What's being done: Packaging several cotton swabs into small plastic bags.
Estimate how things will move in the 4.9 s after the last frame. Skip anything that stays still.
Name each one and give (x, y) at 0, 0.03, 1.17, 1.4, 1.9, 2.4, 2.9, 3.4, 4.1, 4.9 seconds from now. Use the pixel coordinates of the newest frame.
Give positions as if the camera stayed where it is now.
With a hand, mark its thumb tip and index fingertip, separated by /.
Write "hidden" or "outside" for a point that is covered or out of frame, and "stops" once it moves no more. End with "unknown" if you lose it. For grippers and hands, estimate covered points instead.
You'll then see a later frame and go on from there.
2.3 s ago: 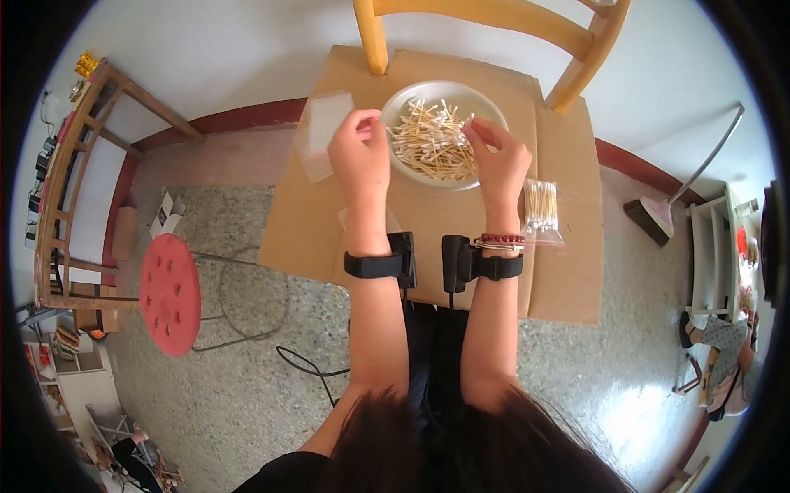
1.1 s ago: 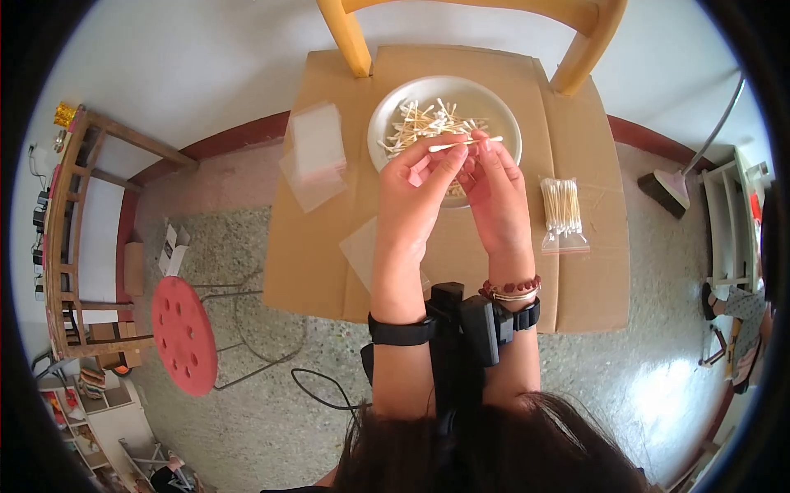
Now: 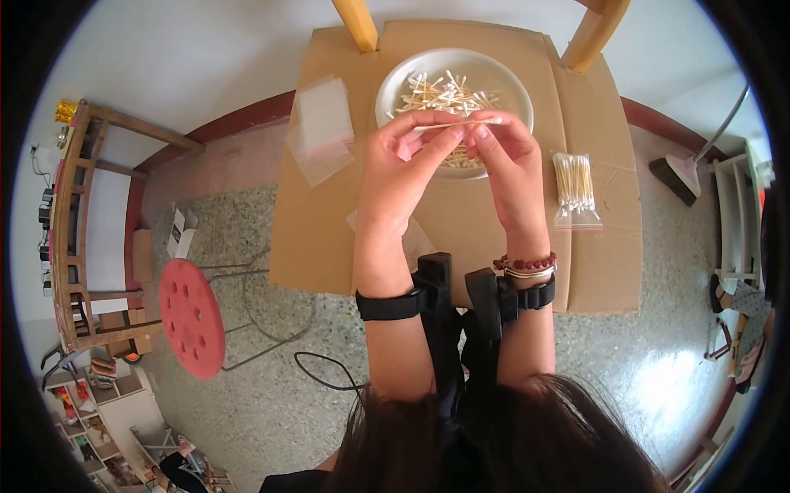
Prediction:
clear plastic zip bag: (415, 242) (415, 242) (408, 237) (399, 200) (395, 179) (397, 189) (392, 165) (400, 153) (374, 165) (379, 169)
wooden cotton swab: (458, 124) (458, 124) (498, 121) (492, 118) (467, 118) (411, 161) (401, 162) (411, 155) (383, 183) (384, 199)
left hand: (459, 132)/(456, 119) (459, 133)/(455, 120) (413, 225)/(394, 210) (411, 204)/(388, 180) (416, 218)/(405, 210) (410, 195)/(391, 188) (411, 172)/(397, 159) (394, 151)/(382, 137) (377, 130)/(376, 133) (387, 139)/(384, 146)
right hand: (472, 131)/(470, 116) (473, 131)/(471, 117) (499, 118)/(492, 115) (498, 115)/(490, 112) (482, 118)/(476, 110) (431, 149)/(436, 127) (418, 166)/(418, 155) (434, 150)/(433, 137) (420, 167)/(414, 147) (404, 195)/(401, 183)

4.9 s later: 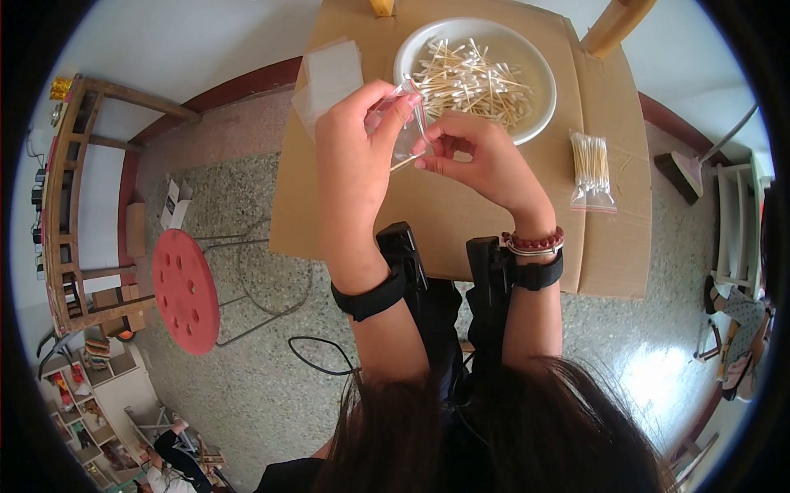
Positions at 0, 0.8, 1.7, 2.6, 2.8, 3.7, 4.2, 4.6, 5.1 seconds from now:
clear plastic zip bag: (401, 129) (404, 140) (391, 119) (373, 171) stops
wooden cotton swab: (410, 159) (402, 176) hidden (380, 153) stops
wooden cotton swab: hidden hidden hidden hidden hidden (515, 85) (536, 84) (494, 98) (483, 108)
left hand: (412, 99)/(407, 107) (409, 104)/(401, 114) (383, 126)/(375, 107) (213, 251)/(203, 202) (215, 206)/(209, 167) (192, 208)/(193, 172) (226, 143)/(238, 126) (478, 114)/(471, 99) (470, 112)/(469, 101)
right hand: (424, 160)/(422, 147) (414, 181)/(408, 170) (480, 102)/(467, 87) (489, 109)/(475, 87) (490, 105)/(480, 82) (519, 97)/(522, 72) (571, 92)/(577, 75) (524, 100)/(534, 83) (515, 109)/(504, 97)

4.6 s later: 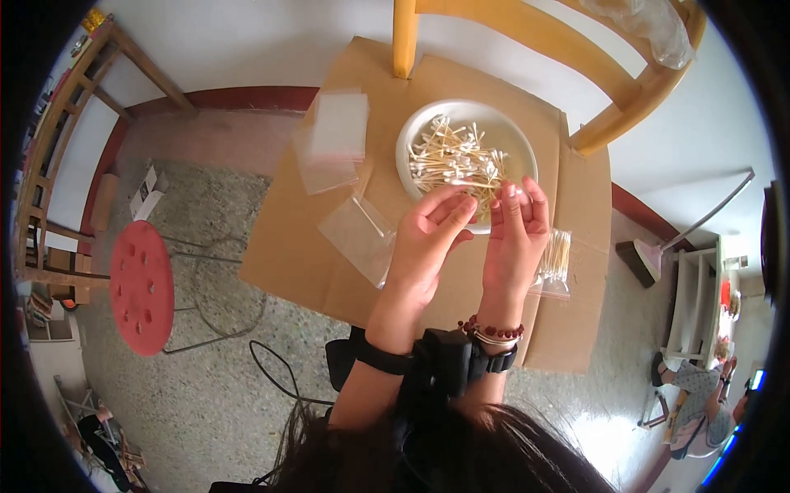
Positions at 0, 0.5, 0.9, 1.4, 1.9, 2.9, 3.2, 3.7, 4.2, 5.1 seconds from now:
clear plastic zip bag: (363, 237) (363, 237) (363, 237) (363, 237) (363, 237) (358, 225) (382, 216) (395, 217) (399, 235) (432, 223)
wooden cotton swab: (368, 216) (368, 216) (368, 216) (368, 216) (368, 216) (365, 211) hidden hidden hidden (441, 239)
wooden cotton swab: (483, 186) (471, 195) (478, 198) (487, 196) (470, 195) (494, 207) (446, 212) (426, 210) (413, 220) (446, 232)
left hand: (466, 200)/(462, 182) (459, 197)/(459, 185) (470, 202)/(463, 184) (482, 208)/(477, 196) (456, 194)/(457, 190) (393, 254)/(390, 241) (402, 225)/(399, 215) (405, 219)/(404, 204) (403, 219)/(402, 194) (425, 228)/(414, 212)
right hand: (509, 193)/(521, 178) (498, 200)/(492, 186) (494, 202)/(498, 192) (492, 208)/(497, 184) (479, 206)/(480, 194) (509, 198)/(521, 180) (459, 208)/(468, 190) (436, 208)/(444, 196) (418, 226)/(420, 209) (462, 194)/(462, 194)

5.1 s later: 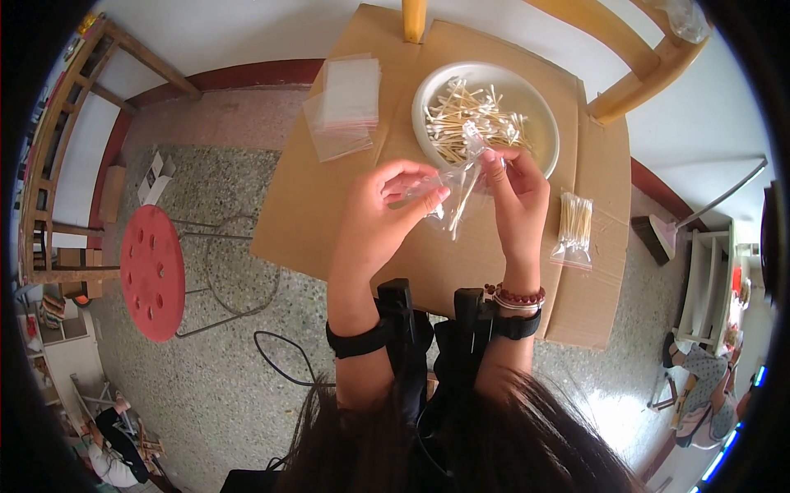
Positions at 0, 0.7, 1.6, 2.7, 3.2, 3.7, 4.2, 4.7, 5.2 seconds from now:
clear plastic zip bag: (452, 187) (435, 175) (427, 167) (472, 128) (477, 130) (470, 123) (457, 124) (454, 121) (446, 122)
wooden cotton swab: (463, 203) (422, 184) (401, 189) (448, 162) (451, 163) (437, 148) (418, 153) (414, 150) (402, 148)
wooden cotton swab: (467, 197) (419, 176) (401, 184) (448, 156) (450, 158) (436, 144) (418, 149) (414, 147) (402, 143)
left hand: (445, 192)/(432, 176) (406, 140)/(387, 120) (356, 127)/(356, 106) (423, 152)/(401, 127) (443, 166)/(407, 117) (422, 154)/(390, 111) (426, 152)/(396, 111) (427, 150)/(389, 112) (423, 147)/(386, 112)
right hand: (483, 157)/(482, 157) (448, 203)/(458, 183) (446, 198)/(444, 175) (478, 170)/(492, 139) (495, 165)/(497, 145) (479, 173)/(487, 154) (460, 183)/(469, 161) (460, 178)/(464, 164) (454, 174)/(452, 157)

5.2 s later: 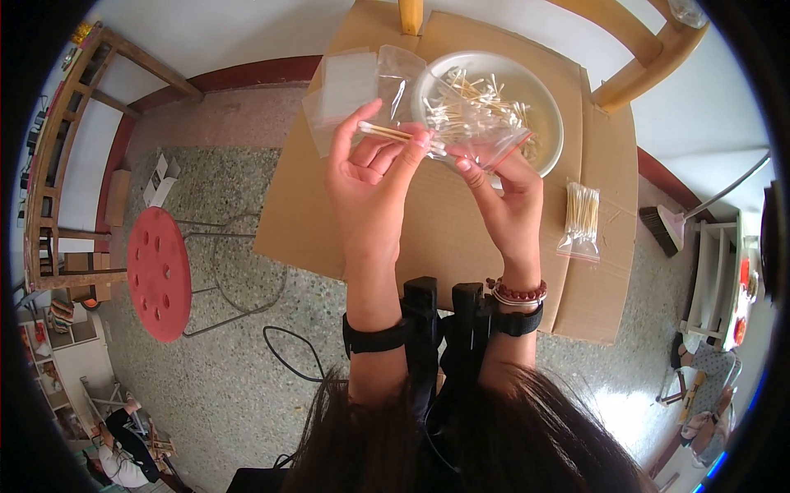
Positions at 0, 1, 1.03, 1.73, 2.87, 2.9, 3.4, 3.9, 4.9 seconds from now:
clear plastic zip bag: (442, 111) (376, 213) (372, 215) (380, 208) stops
wooden cotton swab: (402, 141) (352, 192) (349, 191) hidden (364, 209) stops
wooden cotton swab: (402, 136) (355, 191) (353, 190) hidden (370, 207) stops
wooden cotton swab: hidden hidden hidden (552, 134) (487, 162) (485, 162) (488, 149) (474, 150) (486, 162)
left hand: (424, 139)/(385, 105) (372, 175)/(342, 150) (371, 172)/(340, 147) (407, 161)/(390, 141) (486, 176)/(484, 157) (486, 174)/(484, 156) (479, 164)/(468, 133) (471, 161)/(470, 143) (476, 174)/(472, 153)
right hand: (457, 165)/(454, 149) (513, 146)/(512, 144) (514, 144)/(512, 142) (549, 134)/(574, 128) (499, 168)/(497, 157) (499, 168)/(496, 156) (493, 160)/(494, 147) (473, 166)/(479, 137) (493, 166)/(499, 151)

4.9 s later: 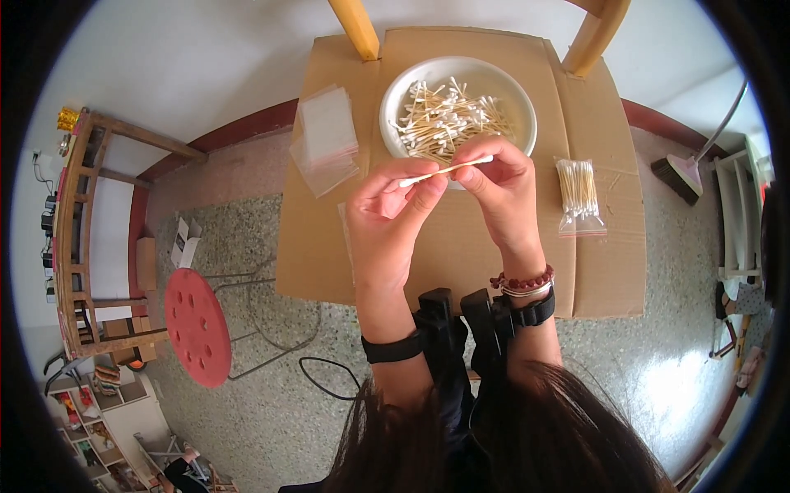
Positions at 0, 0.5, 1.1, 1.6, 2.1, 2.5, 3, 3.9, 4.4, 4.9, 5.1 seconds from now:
clear plastic zip bag: (347, 240) (347, 240) (347, 240) (375, 197) (364, 182) (373, 194) (373, 194) (392, 215) (420, 221) stops
wooden cotton swab: (350, 240) (350, 240) (350, 240) (361, 194) hidden hidden hidden (368, 219) hidden hidden hidden
wooden cotton swab: (355, 238) (355, 238) (355, 238) (366, 194) hidden hidden hidden (370, 214) hidden hidden hidden
wooden cotton swab: (446, 170) (450, 154) (469, 156) (450, 165) (407, 183) (399, 182) (391, 192) (379, 208) hidden hidden hidden
wooden cotton swab: hidden hidden hidden hidden hidden hidden hidden hidden (472, 153) (440, 167) (436, 173)
left hand: (438, 185)/(429, 166) (426, 174)/(421, 160) (409, 256)/(397, 227) (379, 236)/(380, 222) (371, 200)/(368, 184) (382, 197)/(376, 174) (384, 192)/(373, 166) (362, 195)/(356, 186) (431, 181)/(422, 162) (440, 175)/(429, 154) (428, 181)/(417, 157)
right hand: (453, 172)/(457, 156) (460, 159)/(464, 151) (475, 147)/(479, 151) (452, 148)/(463, 122) (414, 172)/(429, 158) (413, 179)/(419, 168) (401, 194)/(406, 183) (439, 162)/(445, 167) (484, 148)/(486, 111) (453, 165)/(459, 119) (441, 177)/(435, 150)

